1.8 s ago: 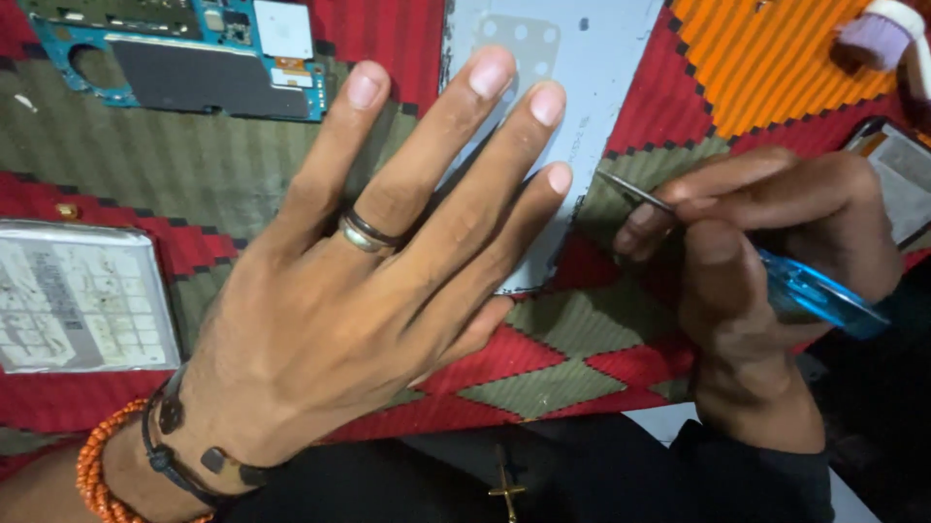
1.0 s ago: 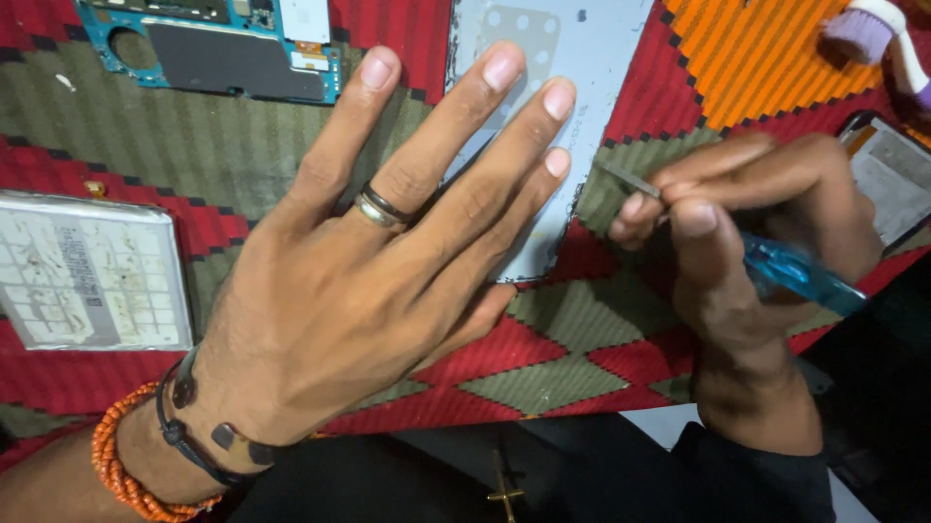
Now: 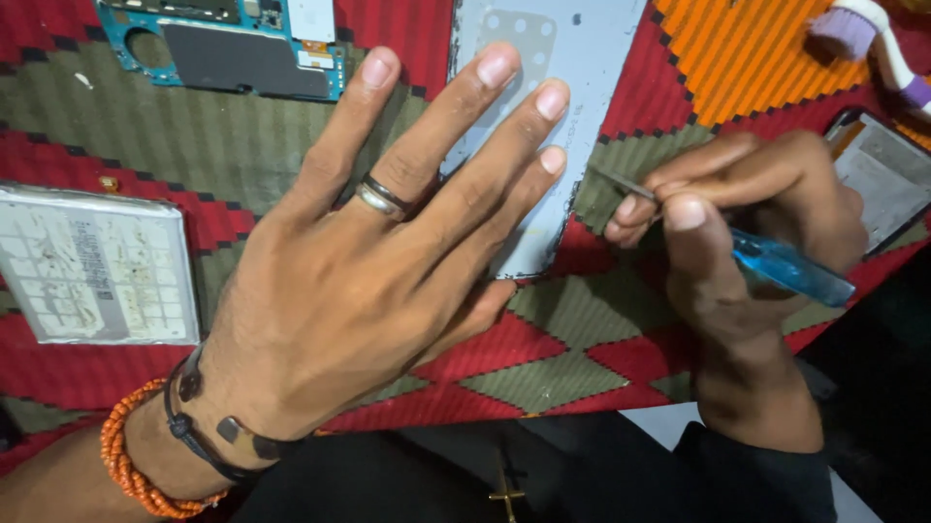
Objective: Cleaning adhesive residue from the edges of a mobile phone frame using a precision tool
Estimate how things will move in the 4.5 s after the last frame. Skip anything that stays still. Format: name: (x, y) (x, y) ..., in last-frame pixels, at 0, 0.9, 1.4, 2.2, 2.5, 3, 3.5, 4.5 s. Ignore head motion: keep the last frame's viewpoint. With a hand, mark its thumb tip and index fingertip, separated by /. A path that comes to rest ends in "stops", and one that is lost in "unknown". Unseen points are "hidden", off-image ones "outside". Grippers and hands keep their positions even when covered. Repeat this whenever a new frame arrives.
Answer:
blue-handled screwdriver: (723, 234) (724, 204) (723, 224) (725, 208) (738, 207) (722, 209) stops
right hand: (670, 186)/(680, 186) (678, 153)/(633, 179) (677, 179)/(689, 181) (679, 161)/(638, 187) (702, 160)/(653, 182) (677, 197)/(676, 179) (672, 176)/(673, 177) (687, 176)/(692, 172)

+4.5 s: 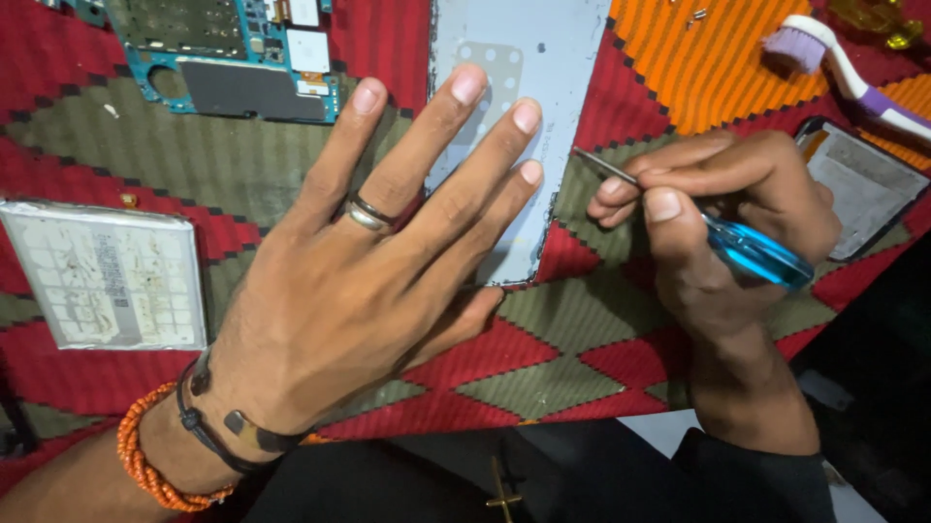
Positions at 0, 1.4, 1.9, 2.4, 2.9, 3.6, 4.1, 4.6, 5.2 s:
blue-handled screwdriver: (692, 216) (689, 249) (676, 251) (680, 255) (674, 261) (673, 263) (670, 276) (675, 272) (751, 244)
left hand: (514, 246)/(533, 158) (515, 250)/(535, 157) (519, 243)/(536, 152) (520, 250)/(535, 155) (521, 251)/(539, 159) (514, 259)/(536, 159) (522, 262)/(538, 158) (529, 264)/(544, 155) (513, 262)/(533, 208)
right hand: (656, 183)/(664, 180) (648, 214)/(639, 214) (635, 221)/(647, 216) (644, 222)/(647, 218) (630, 224)/(640, 229) (630, 224)/(643, 230) (620, 245)/(623, 246) (628, 247)/(635, 243) (730, 217)/(699, 216)

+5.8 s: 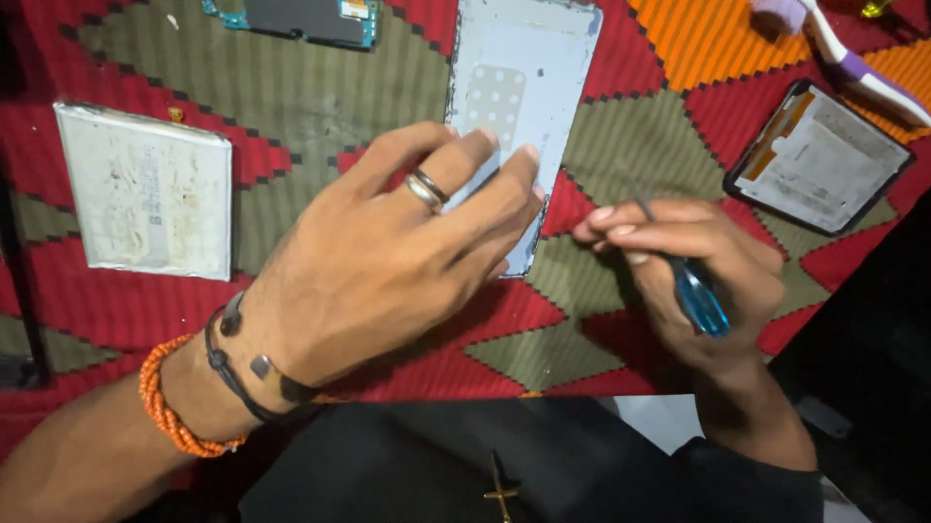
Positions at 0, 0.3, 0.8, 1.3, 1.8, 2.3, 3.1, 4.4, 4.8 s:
blue-handled screwdriver: (671, 256) (726, 258) (658, 237) (642, 246) (640, 242) (641, 249) (650, 245) stops
left hand: (516, 218)/(521, 178) (501, 244)/(525, 180) (505, 227)/(542, 119) unknown
right hand: (619, 256)/(615, 233) (675, 244)/(677, 197) (607, 215)/(616, 211) (586, 216)/(587, 221) (587, 214)/(591, 216) (594, 227)/(589, 227) (593, 221)/(598, 219) (598, 235)/(586, 232) (595, 222)/(584, 222)

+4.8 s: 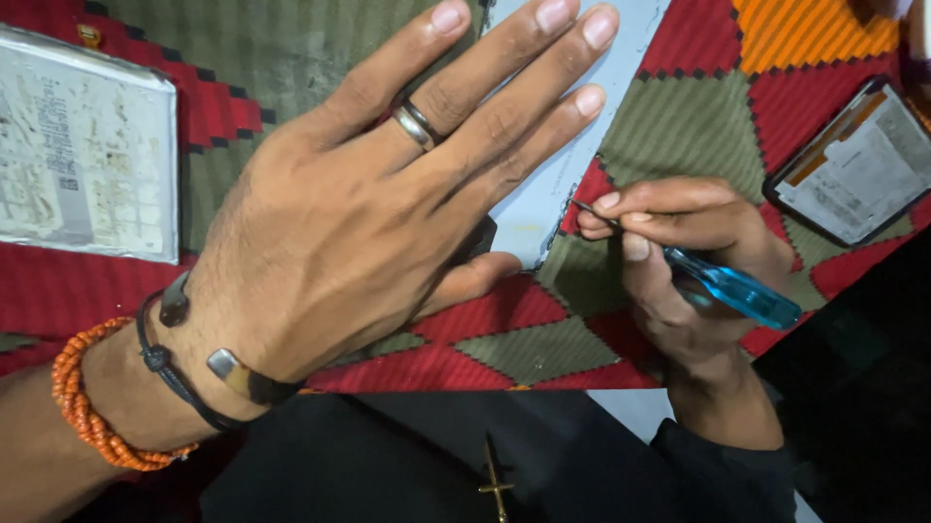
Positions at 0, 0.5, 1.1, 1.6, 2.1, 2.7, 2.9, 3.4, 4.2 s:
light blue phone back cover: hidden hidden (548, 79) (547, 81) (543, 81) (546, 81) (551, 81) (551, 82) (478, 242)
blue-handled screwdriver: (685, 261) (677, 273) (677, 271) (678, 272) (670, 279) (680, 256) (682, 252) (688, 260) (740, 233)
right hand: (625, 224)/(608, 221) (622, 241)/(617, 236) (619, 236)/(614, 231) (622, 242)/(609, 237) (614, 241)/(611, 239) (624, 221)/(612, 221) (629, 214)/(617, 217) (632, 231)/(626, 225) (822, 309)/(733, 207)

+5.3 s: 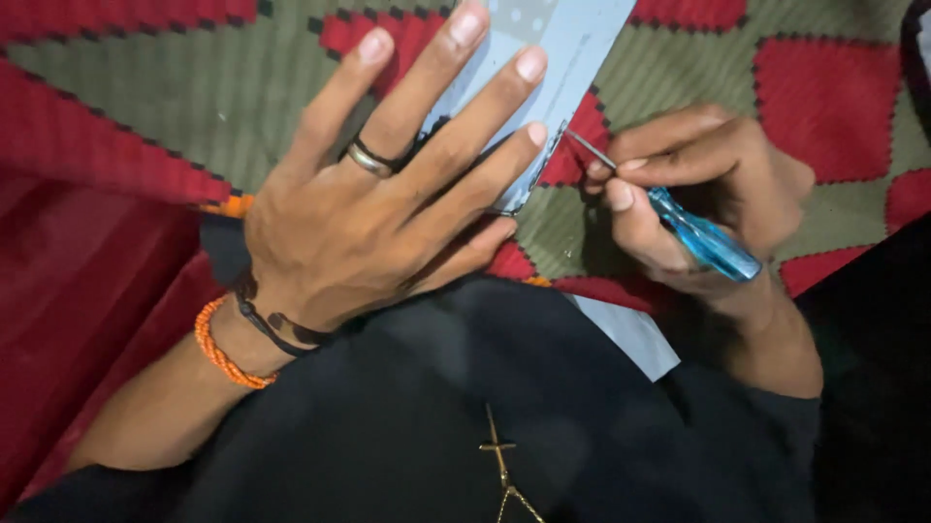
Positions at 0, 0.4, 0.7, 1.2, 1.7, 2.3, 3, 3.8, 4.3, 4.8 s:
light blue phone back cover: (527, 61) (553, 17) (550, 12) (551, 13) (551, 14) (552, 15) (562, 16) (612, 3) outside outside
blue-handled screwdriver: (662, 203) (662, 203) (664, 198) (669, 203) (665, 206) (672, 211) (670, 213) (746, 230) outside outside
left hand: (525, 210)/(534, 114) (532, 212)/(546, 110) (530, 225)/(547, 103) (529, 226)/(547, 107) (533, 228)/(551, 109) (534, 225)/(551, 111) (539, 230)/(554, 114) (548, 225)/(589, 134) (651, 13)/outside outside
right hand: (604, 177)/(640, 169) (601, 183)/(629, 172) (608, 172)/(641, 170) (617, 172)/(646, 175) (615, 177)/(642, 180) (617, 176)/(645, 184) (620, 181)/(641, 184) (685, 211)/(698, 201) outside outside

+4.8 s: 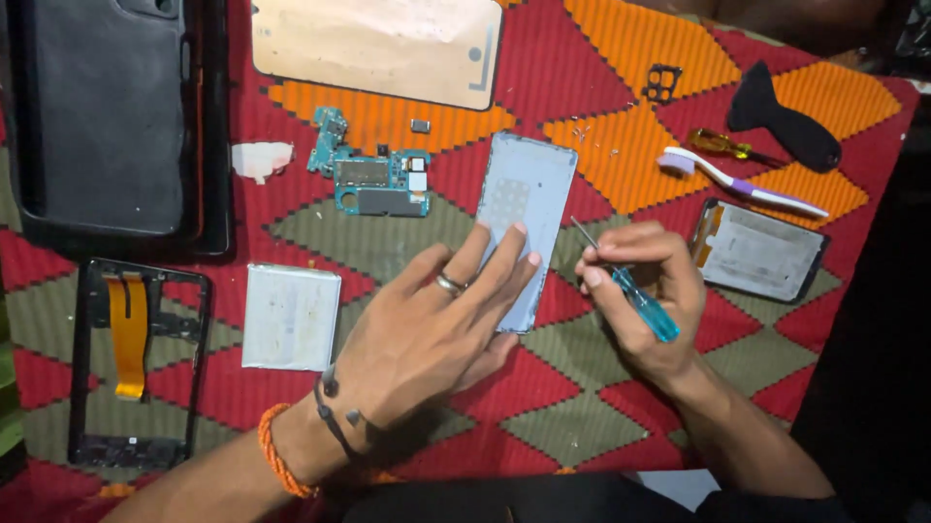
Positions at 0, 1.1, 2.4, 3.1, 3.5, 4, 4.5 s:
light blue phone back cover: (519, 228) (513, 221) (532, 269) (532, 257) (531, 245) stops
blue-handled screwdriver: (623, 279) (629, 300) (677, 291) (606, 281) (591, 274) stops
left hand: (519, 332)/(531, 256) (518, 321)/(535, 245) (534, 310)/(545, 257) (537, 302)/(544, 243) (530, 281)/(541, 235) stops
right hand: (591, 270)/(608, 259) (599, 275)/(612, 277) (647, 276)/(636, 268) (578, 256)/(593, 259) (569, 253)/(579, 258) (565, 255)/(580, 261) (560, 259)/(577, 263)

